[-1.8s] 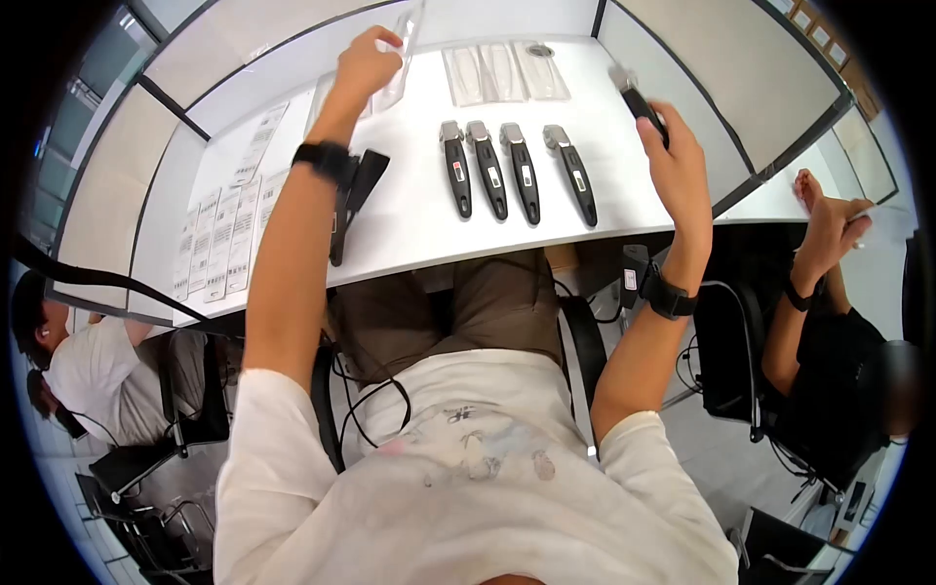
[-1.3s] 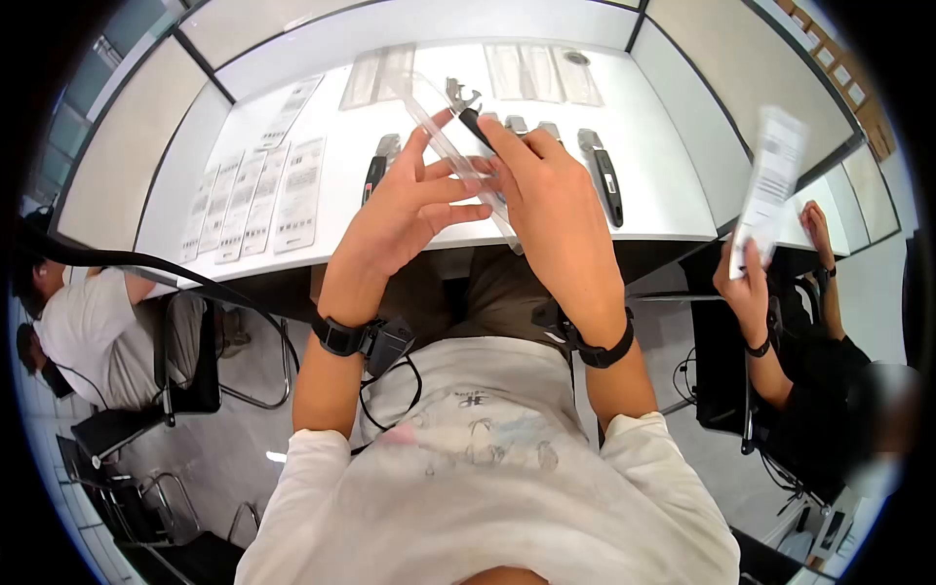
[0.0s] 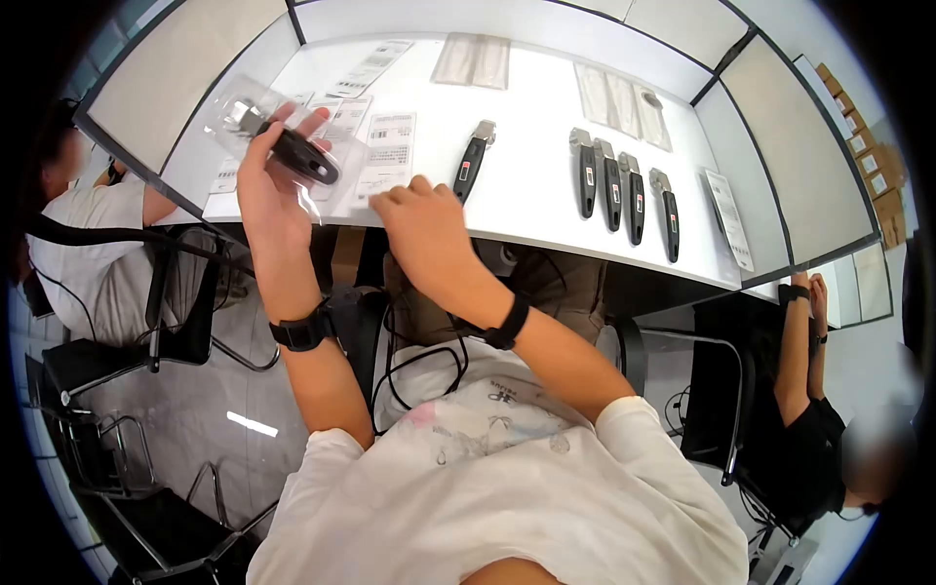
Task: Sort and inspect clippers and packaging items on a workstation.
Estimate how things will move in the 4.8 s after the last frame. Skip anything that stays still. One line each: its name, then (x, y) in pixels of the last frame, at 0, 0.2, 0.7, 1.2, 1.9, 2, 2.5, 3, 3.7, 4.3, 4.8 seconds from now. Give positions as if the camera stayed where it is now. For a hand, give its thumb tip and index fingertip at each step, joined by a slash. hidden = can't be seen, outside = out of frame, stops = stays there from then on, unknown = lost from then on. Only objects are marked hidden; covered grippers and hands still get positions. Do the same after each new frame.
black-handled metal clipper: (290, 148) (355, 149) (534, 223) (543, 229) (573, 255) (573, 255) (568, 251) (566, 288) hidden hidden hidden
clear plastic blister tray: (285, 149) (352, 153) (536, 227) (547, 223) (576, 252) (576, 253) (571, 250) (568, 292) (784, 312) (864, 322) hidden
printed backing card: (388, 155) (489, 102) (641, 191) (624, 165) (704, 152) (704, 154) (688, 157) (633, 192) (547, 223) (866, 320) hidden
left hand: (277, 122)/(293, 103) (360, 116)/(363, 85) (552, 206)/(577, 196) (566, 219)/(567, 193) (595, 254)/(589, 224) (595, 254)/(590, 224) (583, 253)/(586, 213) (597, 274)/(599, 265) (563, 197)/(558, 188) (606, 213)/(591, 156) (598, 231)/(609, 218)
right hand: (401, 224)/(387, 206) (564, 108)/(563, 84) (722, 172)/(724, 168) (628, 178)/(629, 165) (725, 164)/(729, 153) (725, 168)/(728, 158) (710, 163)/(714, 150) (677, 167)/(707, 138) (608, 200)/(603, 174) (849, 326)/(848, 324) (799, 291)/(808, 292)

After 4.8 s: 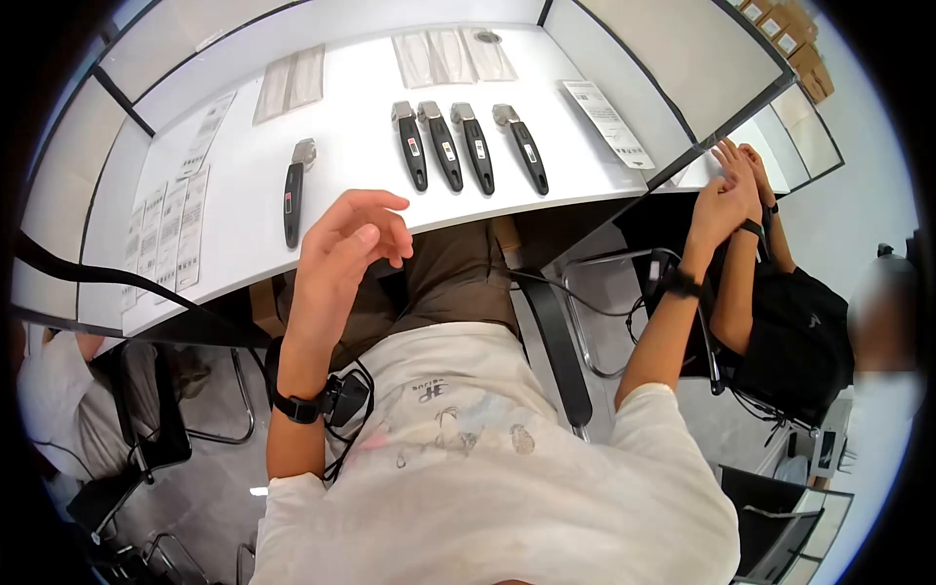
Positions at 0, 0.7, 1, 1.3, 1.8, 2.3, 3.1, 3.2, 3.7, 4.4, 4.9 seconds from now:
printed backing card: hidden hidden (564, 112) (564, 112) hidden hidden hidden hidden hidden (214, 220) (218, 220)
black-handled metal clipper: hidden hidden (514, 111) (514, 111) (578, 100) (593, 132) (534, 92) (536, 97) (539, 109) (552, 114) (552, 114)
clear plastic blister tray: hidden hidden (516, 112) (516, 112) (575, 93) (598, 136) (535, 89) (537, 94) (537, 103) (554, 117) (554, 117)
left hand: (371, 221)/(401, 194) (197, 251)/(178, 263) (200, 250)/(188, 259) (198, 247)/(184, 253) (197, 246)/(183, 250) (194, 240)/(178, 248) (197, 241)/(183, 238) (197, 240)/(184, 237) (196, 242)/(184, 237) (190, 242)/(178, 229) (187, 250)/(179, 235)
right hand: (721, 169)/(733, 167) (459, 155)/(469, 147) (417, 177)/(424, 164) (490, 140)/(489, 124) (608, 116)/(601, 89) (782, 87)/(785, 69) (551, 116)/(560, 101) (551, 121)/(558, 104) (548, 115)/(573, 125) (245, 237)/(243, 196) (234, 226)/(243, 207)

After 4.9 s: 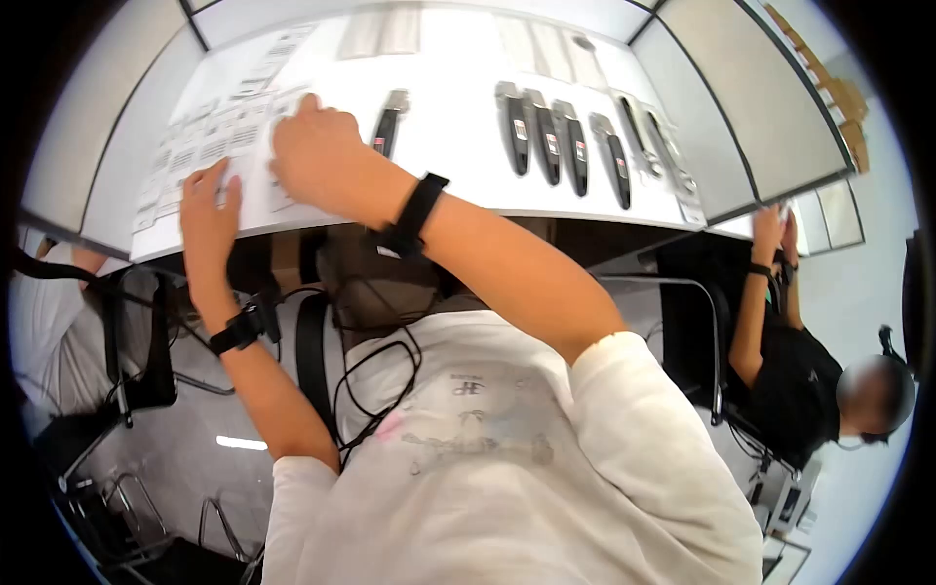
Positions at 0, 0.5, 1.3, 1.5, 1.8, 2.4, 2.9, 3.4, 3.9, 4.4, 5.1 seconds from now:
printed backing card: (689, 205) (698, 211) (766, 171) (634, 117) (423, 118) (327, 35) stops
printed backing card: (288, 146) (312, 138) stops
black-handled metal clipper: (667, 149) (667, 149) (667, 149) (667, 149) (667, 149) (667, 149) (674, 150) (717, 166) (511, 238) (465, 104) (484, 105)
clear plastic blister tray: (670, 152) (670, 152) (670, 152) (670, 152) (670, 152) (670, 152) (677, 153) (718, 169) (519, 246) (478, 102) (485, 97)
black-handled metal clipper: (638, 133) (638, 133) (638, 133) (638, 133) (638, 133) (638, 133) (638, 133) (638, 133) (638, 133) (638, 133) (704, 156)
clear plastic blister tray: (639, 136) (639, 136) (639, 136) (639, 136) (639, 136) (639, 136) (639, 136) (639, 136) (639, 136) (639, 136) (699, 158)
left hand: (241, 171)/(234, 153) (244, 148)/(225, 126) (239, 150)/(229, 126) (317, 126)/(326, 117) (397, 124)/(390, 98) (307, 40)/(320, 27) outside (414, 74)/(432, 69) (543, 190)/(553, 221) (469, 135)/(443, 85) (475, 138)/(447, 85)
right hand: (309, 157)/(323, 140) (711, 229)/(725, 237) (764, 236)/(768, 232) (667, 187)/(678, 198) (454, 176)/(460, 154) (560, 207)/(555, 171) (686, 174)/(702, 170) (712, 187)/(720, 193) (571, 216)/(567, 186) (669, 147)/(689, 138) (724, 187)/(727, 165)

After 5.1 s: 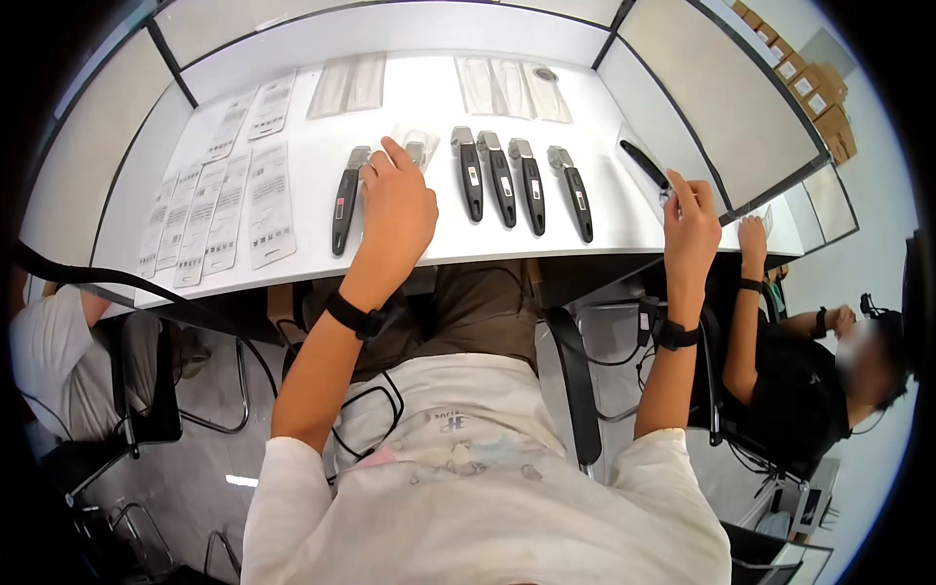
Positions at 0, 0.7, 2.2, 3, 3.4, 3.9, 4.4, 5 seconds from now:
black-handled metal clipper: (646, 167) (617, 179) (622, 162) (605, 142) stops
clear plastic blister tray: (645, 170) (617, 181) (616, 181) (620, 106) (635, 133) (635, 123) (617, 145) (611, 152)
left hand: (415, 188)/(384, 140) (426, 188)/(407, 144) stops
right hand: (676, 194)/(676, 171) (624, 226)/(619, 205) (632, 185)/(619, 163) (623, 118)/(631, 117) (628, 108)/(646, 118) (633, 108)/(645, 108) (614, 146)/(628, 146) (602, 135)/(622, 133)

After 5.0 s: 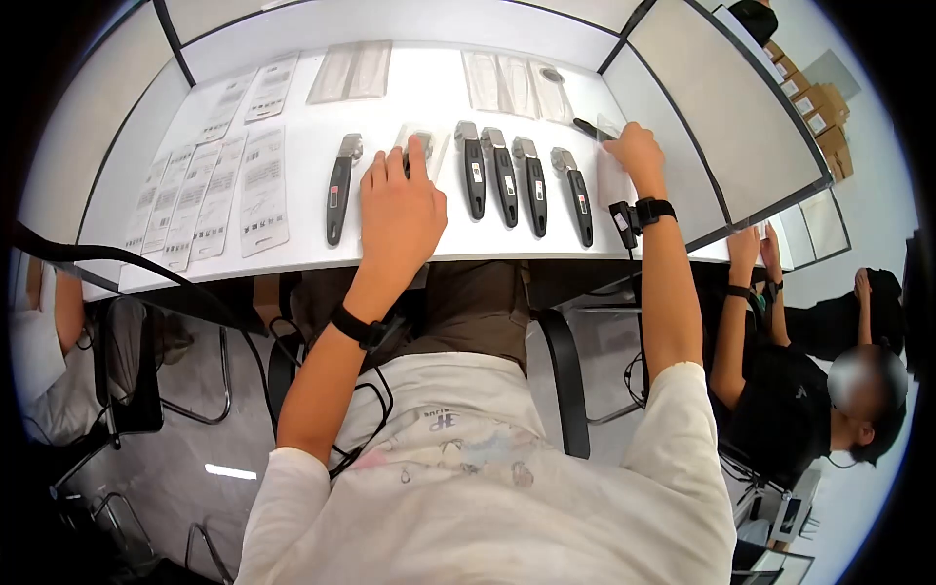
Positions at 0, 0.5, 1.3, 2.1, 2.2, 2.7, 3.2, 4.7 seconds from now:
black-handled metal clipper: (341, 187) (341, 187) (341, 187) (341, 187) (341, 187) (341, 187) hidden (312, 144)
clear plastic blister tray: (424, 142) (424, 142) (424, 142) (424, 142) (424, 142) (419, 130) (444, 76) (434, 80)
black-handled metal clipper: (591, 130) (591, 130) (615, 144) (611, 181) (611, 189) (596, 208) stops
clear plastic blister tray: (613, 158) (634, 167) (604, 138) (623, 203) (630, 213) (648, 198) (640, 222) (250, 221)
left hand: (426, 180)/(412, 135) (426, 180)/(411, 136) (425, 180)/(413, 135) (426, 180)/(412, 135) (425, 180)/(411, 136) (416, 161)/(394, 134) (436, 53)/(424, 44) (215, 174)/(253, 172)
right hand: (606, 140)/(625, 139) (625, 160)/(644, 147) (616, 152)/(625, 137) (633, 212)/(644, 203) (634, 225)/(645, 214) (648, 187)/(668, 189) (652, 198)/(655, 197) (306, 169)/(304, 138)

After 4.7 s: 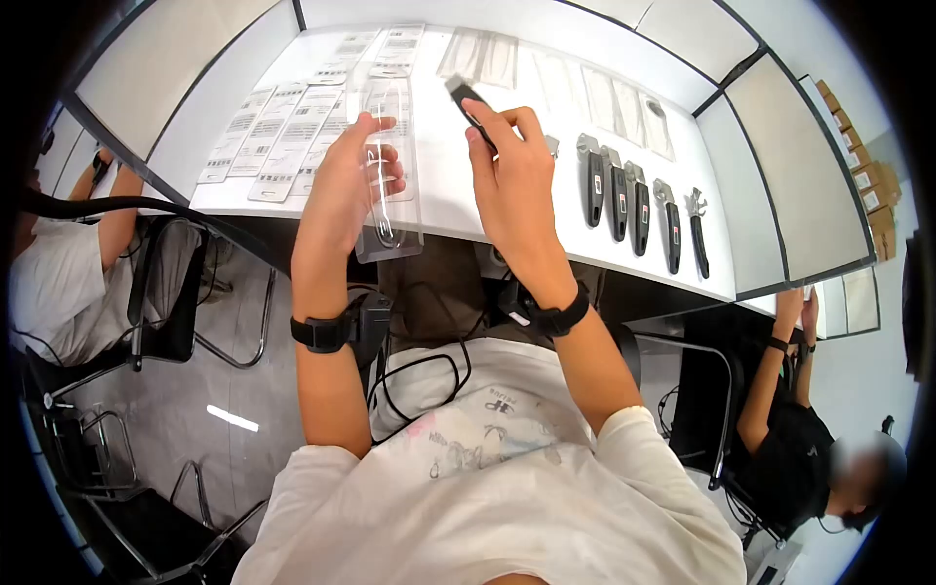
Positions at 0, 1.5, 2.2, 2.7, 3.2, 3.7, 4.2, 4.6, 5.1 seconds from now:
black-handled metal clipper: (474, 114) (384, 168) (515, 234) (540, 234) (525, 220) (546, 245) (560, 266) (564, 258) (565, 276)
printed backing card: (392, 146) (567, 147) (683, 237) (653, 184) (651, 186) (735, 183) (709, 182) (711, 175) (710, 188)
clear plastic blister tray: (386, 168) (383, 170) (515, 238) (541, 236) (532, 219) (552, 243) (570, 264) (573, 257) (576, 274)
left hand: (365, 110)/(396, 123) (391, 139)/(407, 120) (536, 227)/(548, 213) (559, 215)/(571, 202) (546, 194)/(556, 190) (567, 232)/(576, 208) (583, 265)/(595, 250) (587, 257)/(591, 233) (588, 273)/(602, 244)
right hand: (473, 136)/(476, 106) (671, 149)/(654, 136) (750, 198)/(761, 183) (727, 186)/(739, 182) (734, 192)/(746, 186) (749, 201)/(742, 197) (726, 200)/(723, 205) (723, 199)/(720, 194) (720, 210)/(717, 206)

